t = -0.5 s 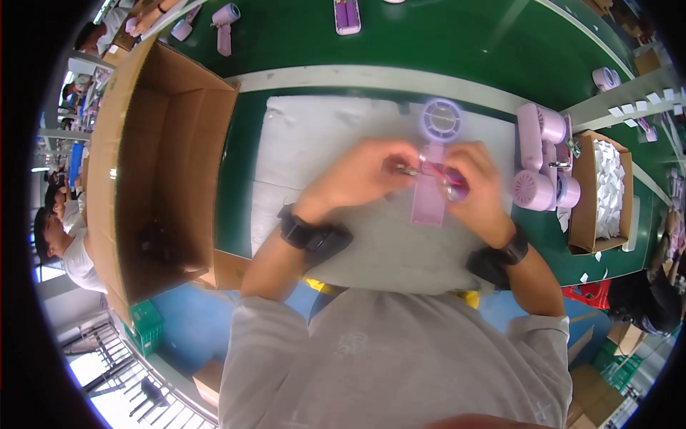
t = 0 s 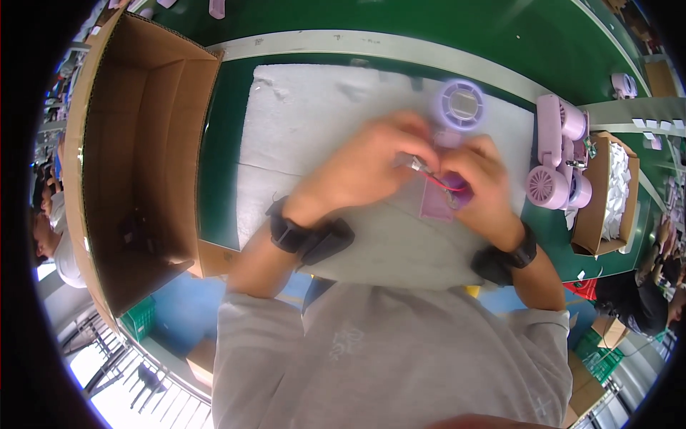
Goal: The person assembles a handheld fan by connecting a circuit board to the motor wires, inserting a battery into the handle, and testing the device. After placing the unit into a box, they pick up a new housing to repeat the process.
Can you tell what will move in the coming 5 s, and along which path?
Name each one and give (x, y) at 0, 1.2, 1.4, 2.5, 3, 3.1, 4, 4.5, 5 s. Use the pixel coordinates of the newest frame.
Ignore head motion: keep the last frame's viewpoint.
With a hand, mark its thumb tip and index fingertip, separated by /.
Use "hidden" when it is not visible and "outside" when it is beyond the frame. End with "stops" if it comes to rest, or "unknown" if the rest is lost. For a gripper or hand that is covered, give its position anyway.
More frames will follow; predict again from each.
small green circuit board: (416, 163) (404, 155) (402, 154) (421, 160) (432, 153) (433, 154) (448, 153) stops
purple cylindrical battery: (458, 192) (469, 188) (471, 187) (481, 179) (454, 199) (452, 200) (469, 177) (469, 178) (471, 189)
left hand: (406, 167)/(434, 156) (428, 172)/(429, 165) (422, 173)/(429, 164) (419, 175)/(434, 152) (414, 169)/(441, 147) (414, 169)/(442, 147) (417, 163)/(440, 147) (418, 166)/(441, 151) (419, 161)/(445, 144)
right hand: (445, 181)/(444, 169) (443, 173)/(448, 164) (445, 171)/(446, 164) (451, 173)/(459, 170) (427, 186)/(439, 167) (428, 191)/(439, 169) (437, 166)/(451, 139) (438, 167)/(449, 141) (448, 168)/(455, 148)

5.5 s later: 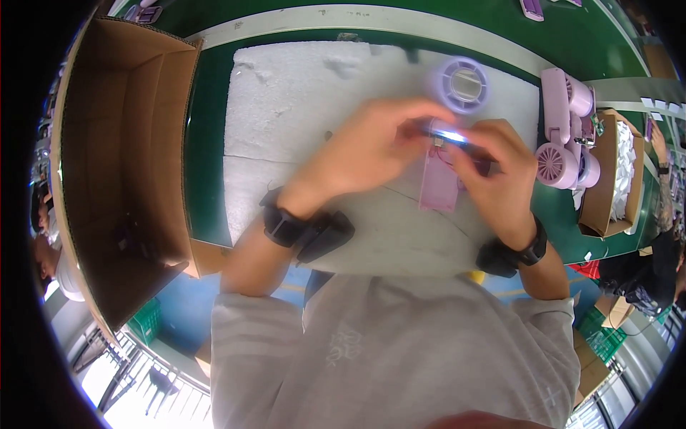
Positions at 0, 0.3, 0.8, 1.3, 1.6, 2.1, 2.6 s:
lilac handheld fan housing: (450, 127) (450, 127) (440, 122) (429, 114) stops
small green circuit board: (447, 135) (448, 132) (440, 133) (426, 123) (422, 122) (421, 122) (429, 116)
purple cylindrical battery: (481, 168) (481, 168) (475, 160) (464, 149) stops
left hand: (424, 146)/(452, 121) (425, 138)/(454, 121) (409, 134)/(447, 123) (407, 137)/(438, 116) (405, 137)/(434, 116) (402, 130)/(431, 113) (410, 124)/(437, 108)
right hand: (453, 150)/(460, 133) (456, 142)/(464, 131) (451, 157)/(456, 135) (474, 161)/(484, 149) (473, 164)/(477, 158) (473, 161)/(476, 154) (473, 154)/(476, 151)

